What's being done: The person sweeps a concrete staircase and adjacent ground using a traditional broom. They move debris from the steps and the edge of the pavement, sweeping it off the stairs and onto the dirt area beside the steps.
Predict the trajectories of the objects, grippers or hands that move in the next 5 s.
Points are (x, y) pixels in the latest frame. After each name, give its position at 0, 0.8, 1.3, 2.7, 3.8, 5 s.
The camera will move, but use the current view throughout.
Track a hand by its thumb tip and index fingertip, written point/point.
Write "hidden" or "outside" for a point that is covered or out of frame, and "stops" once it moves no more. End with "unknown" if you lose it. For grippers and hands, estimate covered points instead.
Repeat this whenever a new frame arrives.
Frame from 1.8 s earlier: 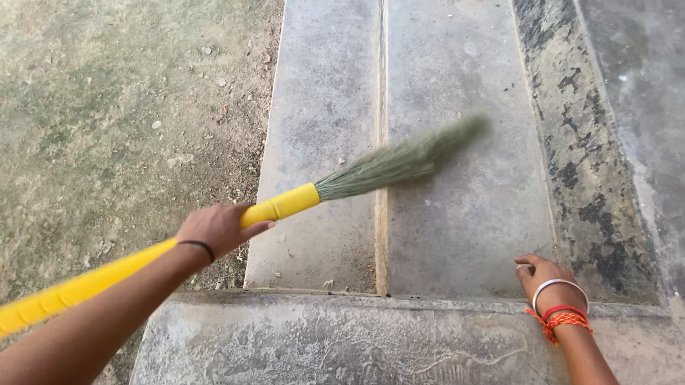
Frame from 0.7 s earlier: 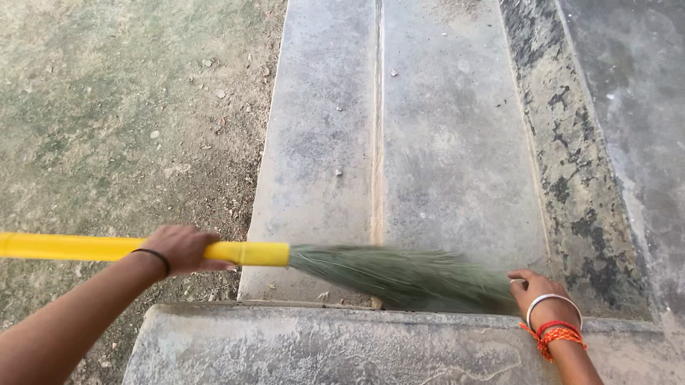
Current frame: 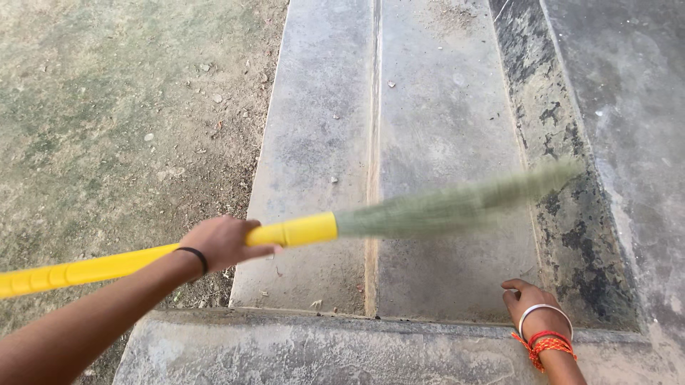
grass broom with yellow handle: (285, 233) (266, 193) (306, 268) (303, 148) (343, 126) (312, 209)
left hand: (277, 253)/(255, 245) (266, 211)/(237, 214) (302, 286)/(279, 270) (304, 168)/(267, 169) (329, 145)/(312, 114) (296, 225)/(292, 195)
right hand: (509, 294)/(506, 285) (510, 297)/(509, 290) (510, 295)/(509, 289) (514, 294)/(514, 287) (514, 298)/(514, 291) (517, 303)/(517, 295)

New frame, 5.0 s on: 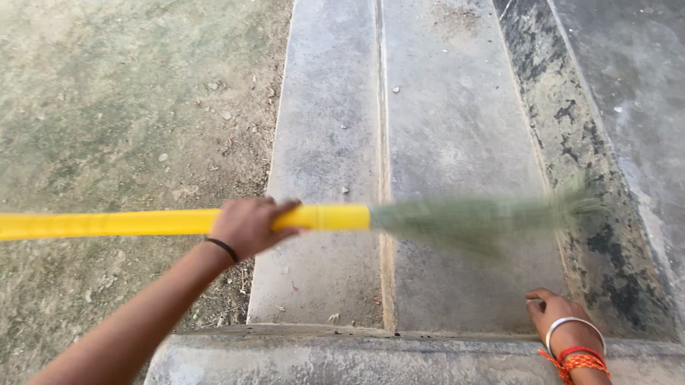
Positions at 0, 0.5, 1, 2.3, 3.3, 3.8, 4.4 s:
grass broom with yellow handle: (317, 217) (303, 228) (309, 230) (329, 202) (285, 212) (342, 227) (459, 181)
left hand: (301, 234)/(297, 204) (298, 242)/(276, 225) (311, 248)/(287, 239) (284, 240)/(290, 210) (175, 288)/(161, 269) (213, 311)/(224, 298) (189, 181)/(202, 184)
right hand: (532, 303)/(532, 295) (560, 276)/(546, 261) (458, 263)/(449, 234) (363, 174)/(364, 178) (256, 204)/(262, 214) (333, 221)/(336, 229) (426, 212)/(439, 208)

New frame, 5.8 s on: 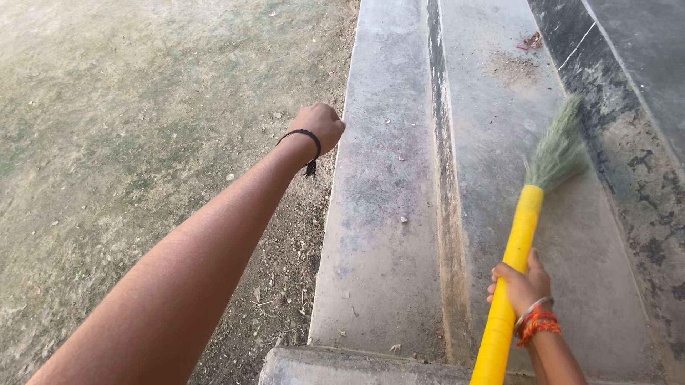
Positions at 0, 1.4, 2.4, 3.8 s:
grass broom with yellow handle: (522, 229) (522, 223) (435, 220) (537, 192)
left hand: (342, 124)/(336, 128) (297, 120)/(296, 127) (259, 122)/(260, 128) (341, 158)/(346, 158)
right hand: (497, 266)/(512, 250) (498, 277)/(519, 251) (448, 276)/(450, 246) (511, 232)/(531, 215)

